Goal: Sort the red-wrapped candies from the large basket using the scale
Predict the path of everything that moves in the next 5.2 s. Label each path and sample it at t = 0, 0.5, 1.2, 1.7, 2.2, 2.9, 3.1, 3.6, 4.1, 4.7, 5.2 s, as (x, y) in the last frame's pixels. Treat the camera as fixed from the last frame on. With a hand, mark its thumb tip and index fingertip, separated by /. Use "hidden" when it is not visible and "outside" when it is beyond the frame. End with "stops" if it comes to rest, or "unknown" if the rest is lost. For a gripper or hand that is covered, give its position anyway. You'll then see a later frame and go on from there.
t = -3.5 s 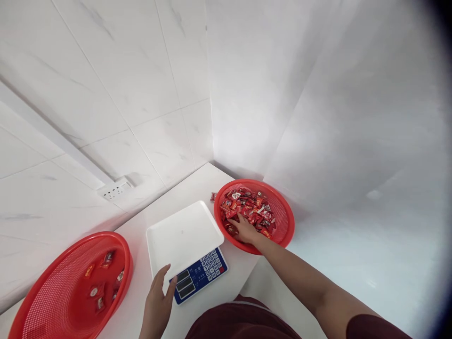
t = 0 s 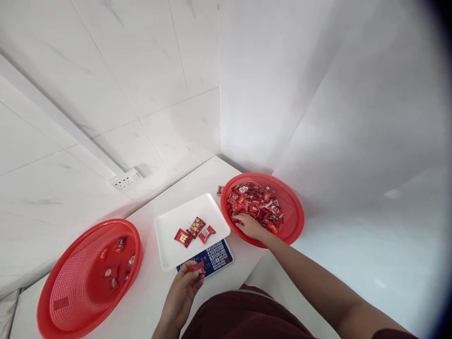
small red candy: (198, 267) (195, 270) (193, 268) (193, 271) (188, 275) (191, 270) (188, 273) (190, 275) (193, 273) (189, 276) (184, 286)
maroon candy with pale print: hidden hidden hidden (242, 212) (191, 248) stops
bright red candy with white patch: hidden hidden hidden hidden hidden hidden hidden hidden hidden (228, 222) (218, 235)
left hand: (200, 271)/(195, 265) (198, 270)/(194, 267) (195, 270)/(191, 265) (195, 272)/(191, 268) (190, 279)/(185, 275) (194, 273)/(190, 269) (192, 277)/(187, 272) (194, 278)/(189, 273) (194, 275)/(190, 271) (191, 277)/(187, 275) (186, 288)/(182, 285)
right hand: (236, 226)/(230, 222) (251, 216)/(247, 212) (265, 202)/(261, 203) (240, 213)/(239, 217) (204, 231)/(202, 225) (245, 230)/(240, 215) (249, 222)/(243, 216) (238, 226)/(233, 222) (236, 222)/(234, 216) (226, 220)/(225, 217) (215, 232)/(212, 225)

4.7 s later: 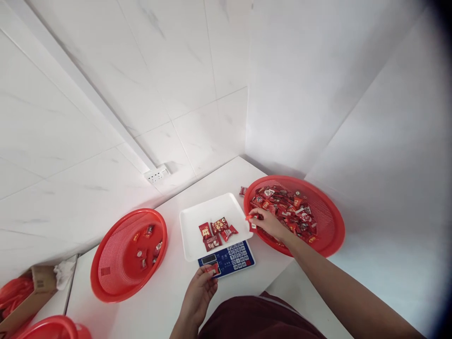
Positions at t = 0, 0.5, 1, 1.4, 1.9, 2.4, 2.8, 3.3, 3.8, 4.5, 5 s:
small red candy: (212, 268) (207, 277) (204, 289) (203, 291) (202, 288) (204, 285) (204, 284) (201, 275) (195, 273) (196, 274) (197, 263)
bright red candy with white patch: (252, 222) (241, 234) (272, 237) stops
left hand: (214, 270)/(210, 267) (209, 279)/(204, 276) (205, 293)/(199, 288) (203, 290)/(202, 287) (207, 285)/(204, 290) (208, 281)/(208, 284) (206, 280)/(206, 284) (202, 272)/(203, 275) (195, 270)/(195, 271) (195, 268)/(196, 273) (200, 263)/(200, 260)
right hand: (251, 220)/(249, 217) (239, 231)/(235, 223) (267, 231)/(263, 225) stops

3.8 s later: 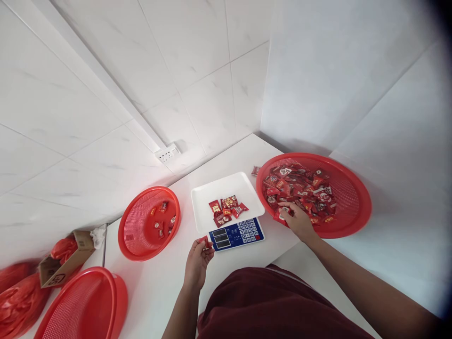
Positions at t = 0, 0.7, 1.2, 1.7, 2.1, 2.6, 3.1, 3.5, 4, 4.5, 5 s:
small red candy: (206, 242) (207, 243) (207, 234) (211, 216) (217, 215) stops
bright red candy with white patch: (282, 215) (281, 215) (282, 213) (281, 213) (281, 213) (282, 214) (282, 214) (283, 211) (297, 206) hidden hidden
left hand: (205, 240)/(206, 241) (206, 238)/(207, 242) (211, 234)/(210, 232) (213, 214)/(211, 212) (208, 219)/(207, 218) (203, 239)/(205, 242) (206, 240)/(208, 242) (208, 240)/(209, 242) (211, 240)/(210, 242) stops
right hand: (281, 209)/(278, 205) (281, 209)/(278, 205) (281, 208)/(278, 204) (281, 208)/(277, 204) (281, 208)/(278, 204) (280, 208)/(277, 204) (281, 208)/(278, 205) (282, 206)/(280, 201) (297, 199)/(297, 193) (280, 209)/(277, 205) (286, 211)/(282, 206)

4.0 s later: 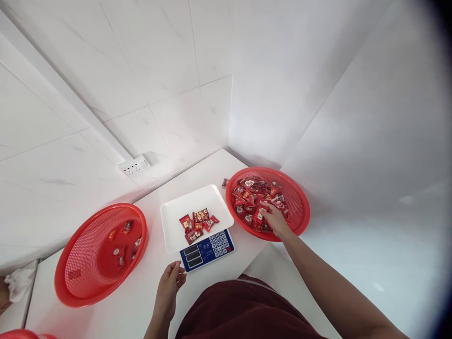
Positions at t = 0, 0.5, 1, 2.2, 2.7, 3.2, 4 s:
left hand: (181, 261)/(181, 263) (183, 261)/(184, 262) (183, 264)/(183, 264) (179, 270)/(181, 271) (180, 265)/(183, 272) stops
right hand: (260, 209)/(260, 203) (247, 219)/(245, 215) (253, 221)/(249, 216) (230, 211)/(227, 204) (234, 221)/(235, 212) unknown

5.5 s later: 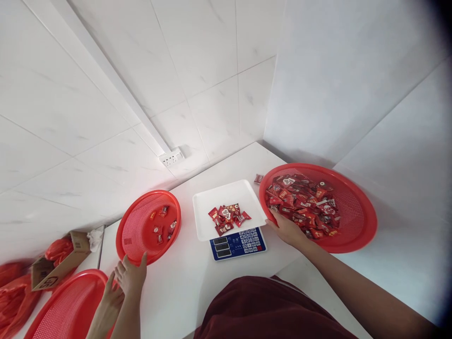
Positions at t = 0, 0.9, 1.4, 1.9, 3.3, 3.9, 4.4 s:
red candy with yellow label: (213, 214) (213, 214) (213, 214) (213, 214) (213, 212) (196, 211) (164, 230)
red plastic mesh basket: (148, 228) (123, 239) (100, 247) (100, 247) hidden hidden hidden
red plastic mesh basket: (71, 310) (71, 310) (71, 310) (99, 299) (161, 231) stops
left hand: (144, 252)/(124, 256) (155, 261)/(154, 257) (130, 297)/(112, 297) (140, 281)/(133, 277) (223, 222)/(218, 209) (198, 212)/(196, 211) (223, 227)/(217, 206)

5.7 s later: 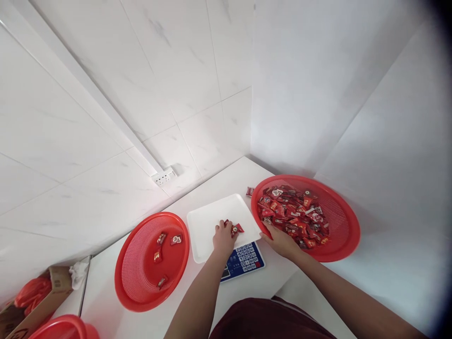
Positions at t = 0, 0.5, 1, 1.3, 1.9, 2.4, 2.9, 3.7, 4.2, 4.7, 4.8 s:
small red and white candy: hidden hidden hidden hidden hidden hidden (249, 241) (226, 222) stops
red candy with gold lettering: hidden hidden hidden hidden hidden hidden (235, 231) (224, 240) (229, 235) stops
dark red wrapped candy: hidden hidden hidden hidden hidden hidden hidden (216, 250) (214, 240) stops
left hand: (237, 234)/(233, 223) (198, 231)/(198, 226) (217, 241)/(226, 229) (223, 235)/(228, 229) (183, 256)/(176, 249) (196, 246)/(191, 239) (233, 241)/(232, 234) (216, 242)/(216, 242) (212, 238)/(203, 231) (203, 265)/(198, 260) (203, 269)/(198, 266)
right hand: (262, 232)/(261, 222) (262, 232)/(262, 221) (262, 232)/(262, 221) (261, 232)/(261, 221) (288, 227)/(286, 207) (293, 210)/(293, 209) (240, 224)/(239, 226) (226, 241)/(221, 239) (246, 226)/(241, 218) (297, 235)/(303, 219) (296, 236)/(303, 219)

